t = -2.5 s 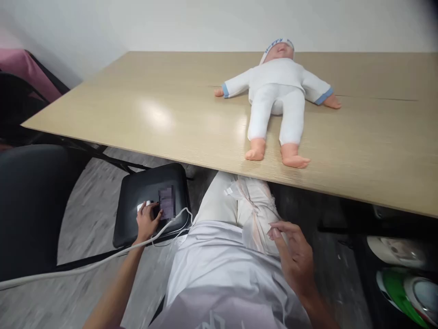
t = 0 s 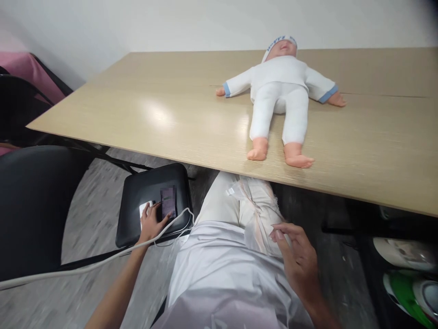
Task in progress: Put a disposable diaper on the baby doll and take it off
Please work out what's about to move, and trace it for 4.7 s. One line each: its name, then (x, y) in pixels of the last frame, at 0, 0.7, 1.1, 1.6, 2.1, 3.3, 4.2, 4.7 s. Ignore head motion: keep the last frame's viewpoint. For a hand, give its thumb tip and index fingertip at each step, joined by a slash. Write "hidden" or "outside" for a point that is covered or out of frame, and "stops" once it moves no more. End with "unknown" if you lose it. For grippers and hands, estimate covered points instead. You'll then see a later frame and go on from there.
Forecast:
white disposable diaper: hidden (258, 217) (258, 217) (259, 217) (264, 220) (287, 206) (278, 169) (267, 168)
left hand: (168, 213)/(162, 204) (166, 213)/(161, 204) (166, 217)/(162, 204) (161, 213)/(162, 204) (160, 213)/(160, 208) (282, 244)/(268, 220) (246, 171)/(240, 154) (222, 148)/(224, 144)

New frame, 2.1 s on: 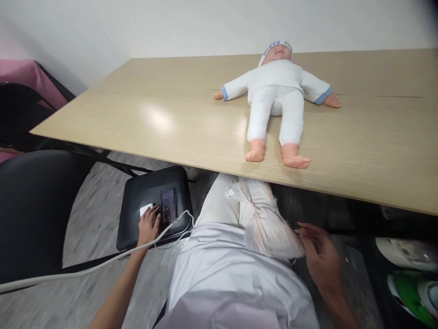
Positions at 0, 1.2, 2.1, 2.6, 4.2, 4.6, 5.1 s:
baby doll in white outfit: (276, 89) (276, 89) (276, 89) (276, 89) (277, 79) (282, 51) (288, 35)
white disposable diaper: (264, 221) (283, 207) (274, 171) (263, 170) (262, 166) (263, 160) (267, 135)
left hand: (160, 215)/(161, 211) (279, 244)/(266, 221) (244, 173)/(237, 156) (220, 151)/(222, 147) (264, 134)/(285, 137) (316, 65)/(323, 53) (320, 40)/(311, 29)

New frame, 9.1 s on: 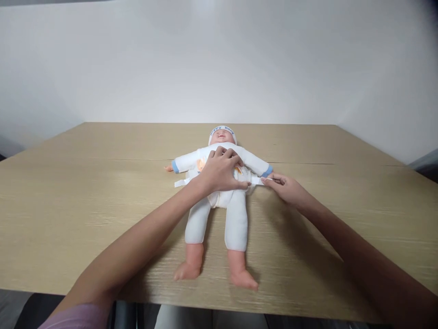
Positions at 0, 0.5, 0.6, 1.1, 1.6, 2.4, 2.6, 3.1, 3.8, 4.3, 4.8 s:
left hand: (249, 186)/(243, 168) (246, 184)/(242, 167) (246, 184)/(241, 168) (246, 180)/(243, 156) (188, 180)/(184, 178) (210, 164)/(198, 174) (209, 154)/(204, 170) (206, 163)/(202, 162) (214, 218)/(211, 218) (218, 205)/(205, 210) (214, 203)/(203, 200)
right hand: (258, 179)/(265, 188) (234, 164)/(242, 174) (236, 168)/(241, 174) (245, 181)/(239, 165) (209, 172)/(204, 169) (200, 175)/(200, 155) (201, 174)/(200, 154) (213, 167)/(204, 157) (232, 229)/(225, 230) (228, 208)/(234, 214) (228, 206)/(237, 201)

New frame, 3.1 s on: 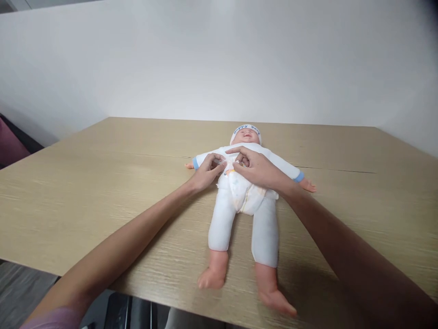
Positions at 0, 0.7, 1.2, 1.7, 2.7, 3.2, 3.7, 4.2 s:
left hand: (229, 162)/(223, 161) (240, 223)/(236, 222) (242, 208)/(228, 213) (239, 206)/(226, 202) (240, 211)/(223, 198) (239, 209)/(223, 197) (245, 207)/(239, 205) (236, 200)/(227, 195)
right hand: (236, 166)/(226, 155) (260, 237)/(253, 238) (252, 212)/(258, 219) (253, 211)/(263, 206) (255, 210)/(262, 216) (256, 212)/(262, 216) (256, 210)/(262, 215) (263, 215)/(265, 210)

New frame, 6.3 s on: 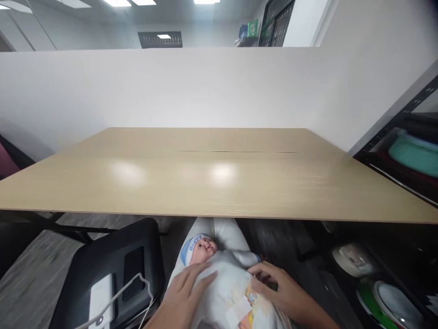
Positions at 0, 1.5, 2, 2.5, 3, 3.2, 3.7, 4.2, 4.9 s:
baby doll in white outfit: (222, 292) (230, 303) (216, 289) (212, 294) (211, 293) (211, 292) (215, 298) (246, 291) (223, 191)
white disposable diaper: (250, 311) hidden hidden (228, 233) stops
left hand: outside/(219, 277) outside/(290, 310) (265, 319)/(276, 285) outside/(285, 325) outside outside unknown

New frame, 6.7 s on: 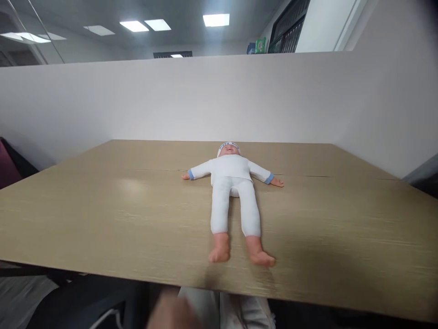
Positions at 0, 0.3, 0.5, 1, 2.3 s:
white disposable diaper: (246, 313) (246, 313) outside hidden outside
left hand: (205, 272)/(206, 249) outside outside outside (191, 282)/(189, 271)

